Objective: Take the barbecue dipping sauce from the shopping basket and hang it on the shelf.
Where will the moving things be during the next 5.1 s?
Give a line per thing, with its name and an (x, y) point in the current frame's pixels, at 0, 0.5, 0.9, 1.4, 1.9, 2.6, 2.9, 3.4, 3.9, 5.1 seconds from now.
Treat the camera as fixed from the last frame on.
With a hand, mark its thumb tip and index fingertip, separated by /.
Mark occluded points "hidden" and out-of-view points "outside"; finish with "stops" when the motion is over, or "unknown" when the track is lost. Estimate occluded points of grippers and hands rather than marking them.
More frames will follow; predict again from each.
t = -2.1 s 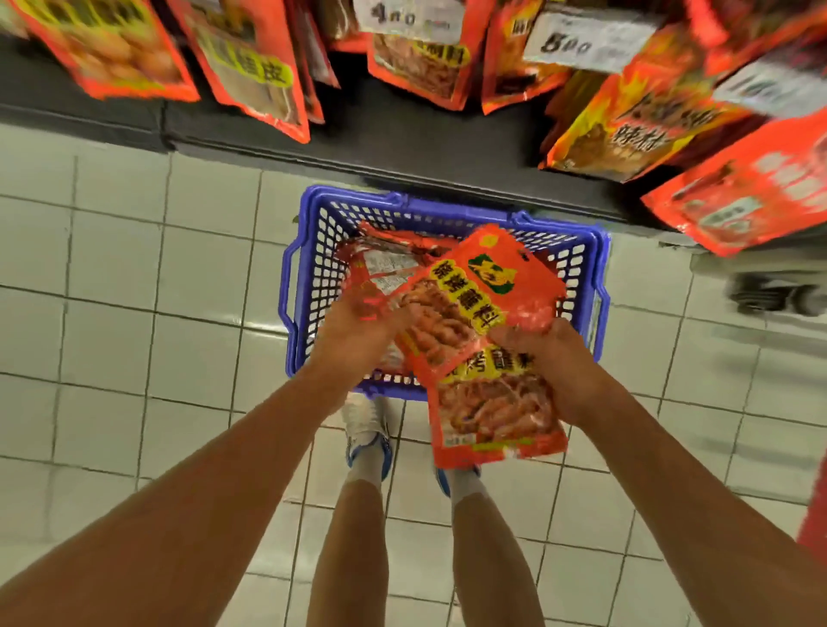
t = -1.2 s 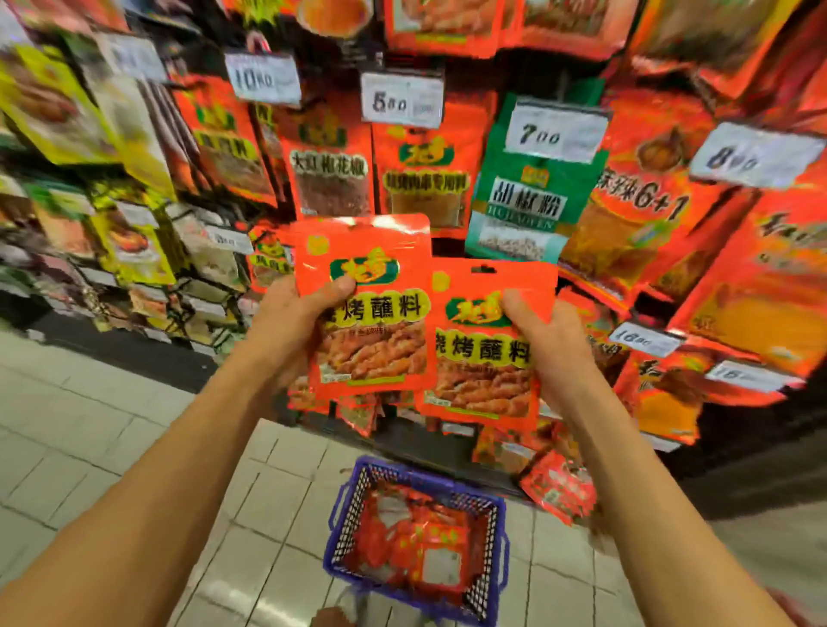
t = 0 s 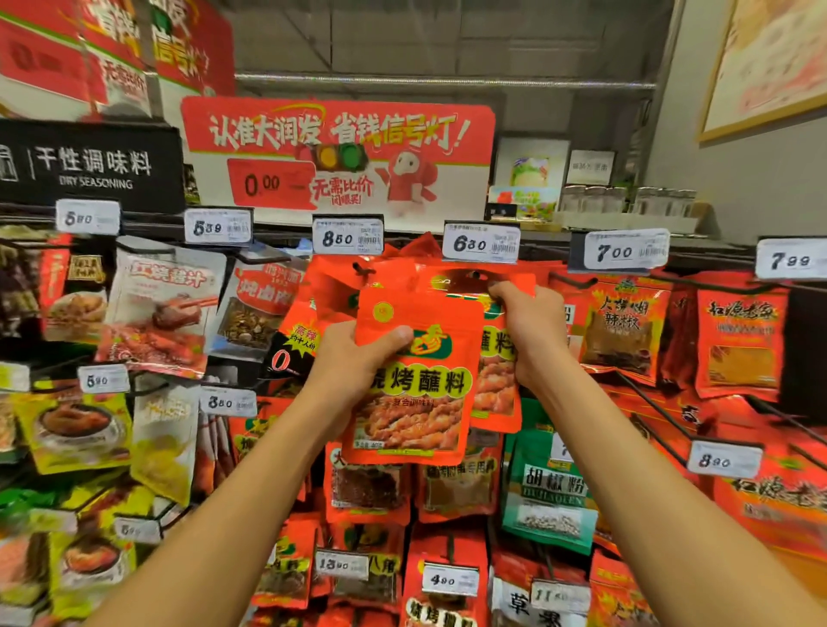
orange barbecue dipping sauce packet: (413, 378) (446, 373) (474, 345) (469, 344) (464, 337) (470, 319) (472, 313) stops
orange barbecue dipping sauce packet: (495, 349) (467, 279) hidden hidden hidden hidden hidden hidden hidden hidden
left hand: (407, 329)/(403, 332) (427, 314)/(435, 322) (452, 280)/(456, 301) (453, 280)/(454, 302) (425, 313)/(418, 302) (438, 330)/(446, 325) (441, 337)/(453, 338) (479, 501)/(499, 510) outside outside
right hand: (489, 290)/(492, 298) (483, 273)/(493, 293) (511, 272)/(495, 280) (491, 293)/(486, 299) (480, 300)/(480, 302) (483, 283)/(488, 292) (520, 315)/(517, 320) (630, 546)/(630, 559) outside outside

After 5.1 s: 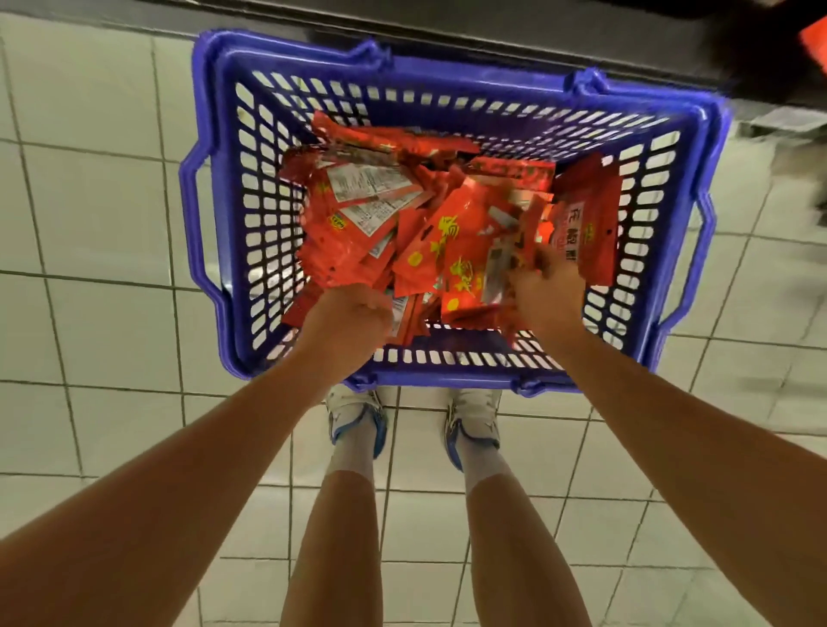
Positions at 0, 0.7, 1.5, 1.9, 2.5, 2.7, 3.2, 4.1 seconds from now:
orange barbecue dipping sauce packet: hidden (365, 289) (407, 255) hidden hidden hidden hidden hidden
left hand: (387, 317)/(397, 313) (351, 281)/(360, 265) (356, 174)/(373, 179) unknown
right hand: (513, 277)/(507, 255) (476, 307)/(509, 226) (806, 33)/(693, 63) unknown

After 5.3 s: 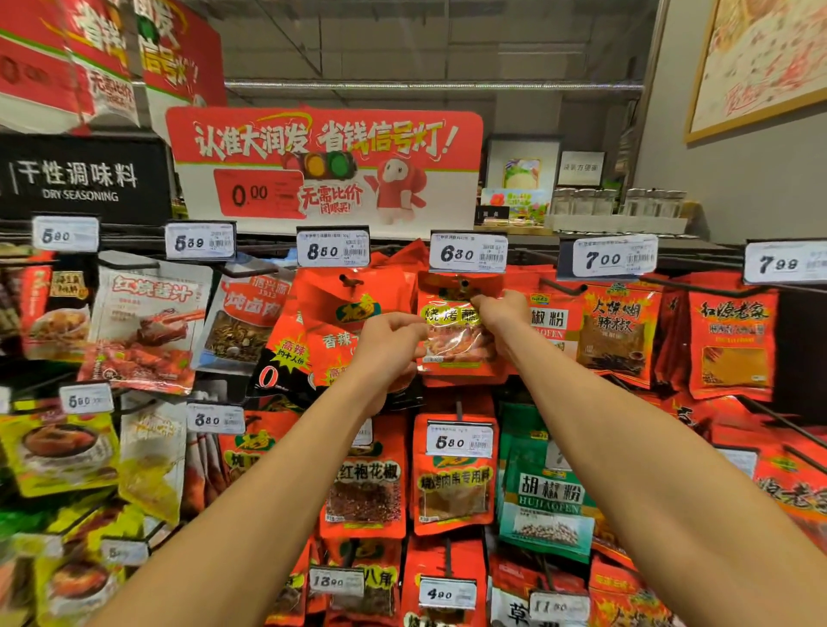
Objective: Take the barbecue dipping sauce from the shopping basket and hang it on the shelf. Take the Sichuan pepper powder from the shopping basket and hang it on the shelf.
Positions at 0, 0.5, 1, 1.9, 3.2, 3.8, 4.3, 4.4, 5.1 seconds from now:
red Sichuan pepper powder packet: hidden hidden hidden hidden outside outside (516, 573) (522, 539) (544, 422)
red Sichuan pepper powder packet: hidden hidden hidden hidden outside outside (649, 576) (656, 537) (593, 342)
left hand: (422, 327)/(430, 325) (444, 362)/(459, 363) outside outside outside outside (503, 558)/(503, 556) (503, 510)/(510, 501) (521, 361)/(529, 366)
right hand: (472, 296)/(480, 304) (562, 361)/(554, 370) outside outside outside outside (645, 524)/(652, 533) (651, 470)/(654, 486) (598, 294)/(596, 315)

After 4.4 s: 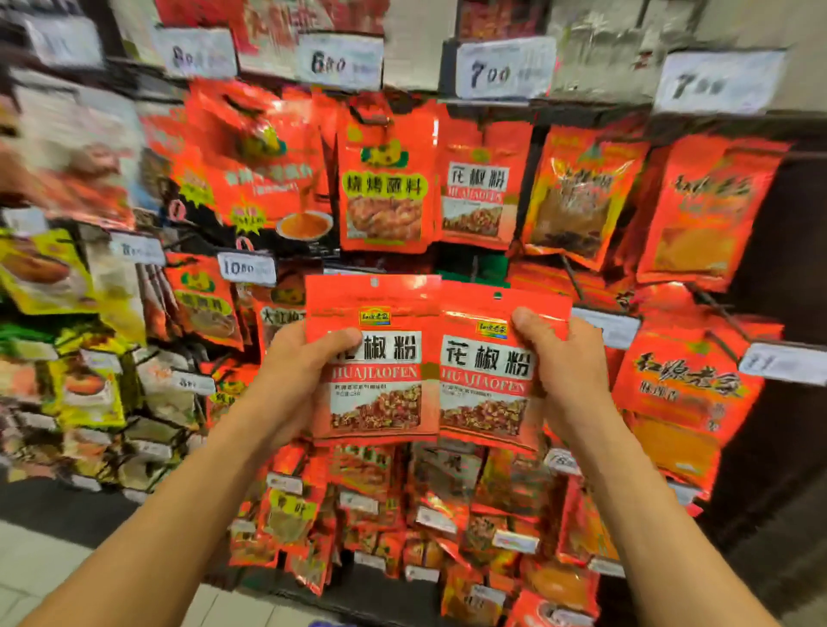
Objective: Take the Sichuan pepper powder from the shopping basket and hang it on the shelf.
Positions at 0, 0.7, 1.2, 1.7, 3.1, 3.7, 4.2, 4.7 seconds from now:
red Sichuan pepper powder packet: (373, 358) (408, 259) (405, 253) (425, 244) (473, 202) (477, 184) stops
red Sichuan pepper powder packet: (495, 368) (493, 184) (481, 174) (476, 141) hidden hidden hidden hidden
left hand: (360, 333)/(368, 326) (388, 189)/(399, 196) (384, 187)/(392, 199) (405, 190)/(414, 196) (465, 125)/(457, 139) (422, 177)/(429, 183) (421, 211)/(434, 219) (381, 476)/(393, 481)
right hand: (511, 313)/(505, 325) (505, 123)/(502, 152) (499, 118)/(502, 154) (496, 115)/(499, 137) (500, 130)/(499, 140) (503, 122)/(504, 133) (559, 218)/(548, 219) (527, 513)/(520, 518)

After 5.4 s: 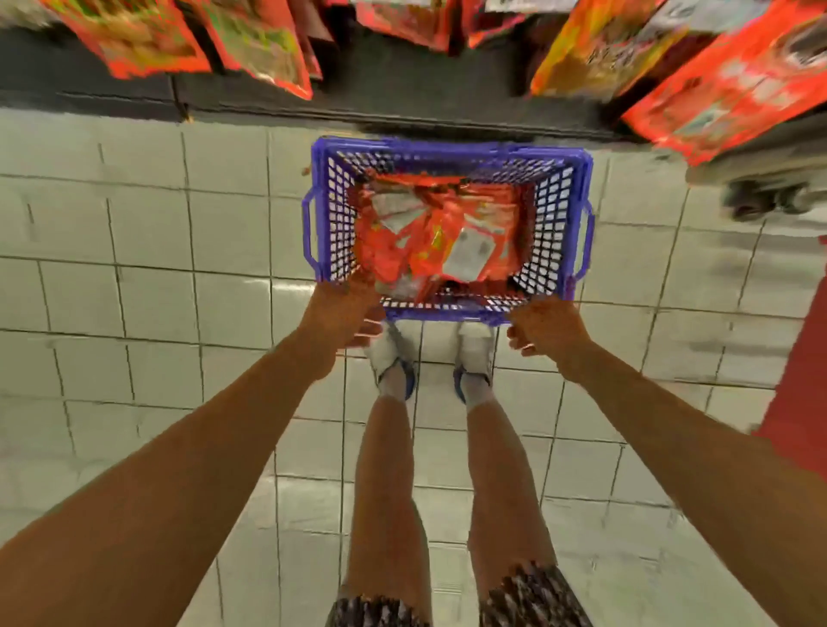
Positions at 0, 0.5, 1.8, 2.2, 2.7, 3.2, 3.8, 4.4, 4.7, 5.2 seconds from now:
orange barbecue dipping sauce packet: hidden hidden (393, 283) (372, 250) (302, 247) hidden hidden hidden hidden hidden
red Sichuan pepper powder packet: hidden hidden (460, 257) (411, 249) (483, 204) hidden hidden hidden hidden hidden
left hand: (377, 291)/(383, 302) (388, 278)/(392, 280) (394, 270)/(391, 263) (407, 271)/(408, 260) (368, 163)/(383, 175) unknown
right hand: (518, 319)/(511, 322) (464, 237)/(474, 221) (470, 259)/(471, 250) (404, 286)/(403, 277) (527, 60)/(521, 84) unknown

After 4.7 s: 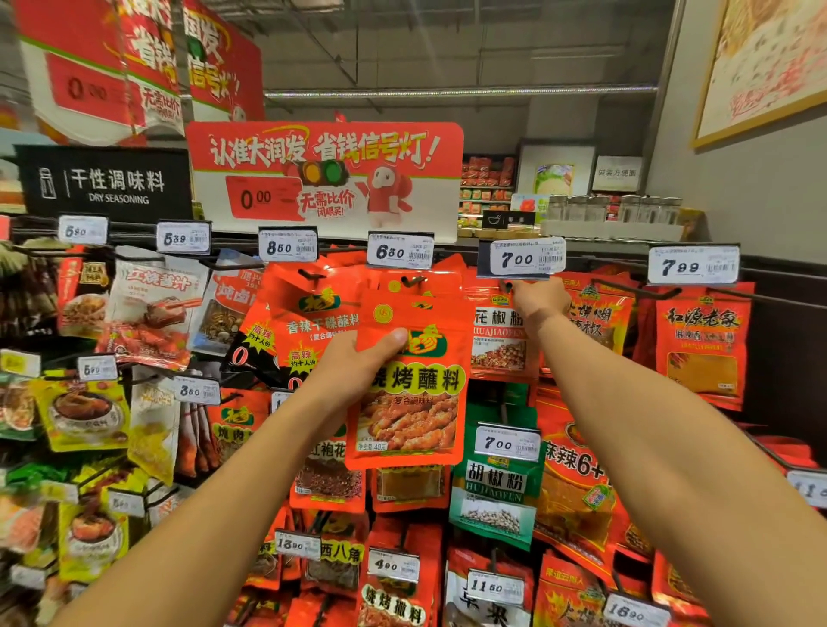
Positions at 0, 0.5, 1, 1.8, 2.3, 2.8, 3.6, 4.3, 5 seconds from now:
orange barbecue dipping sauce packet: (410, 378) (402, 353) (395, 339) (411, 326) (407, 321) hidden hidden hidden hidden
left hand: (404, 330)/(411, 342) (387, 294)/(393, 312) (392, 276)/(383, 289) (359, 332)/(364, 335) (357, 432)/(365, 436) outside outside outside outside
right hand: (518, 280)/(524, 290) (450, 311)/(445, 320) (424, 279)/(424, 293) (438, 284)/(448, 299) (483, 445)/(480, 452) outside outside outside outside

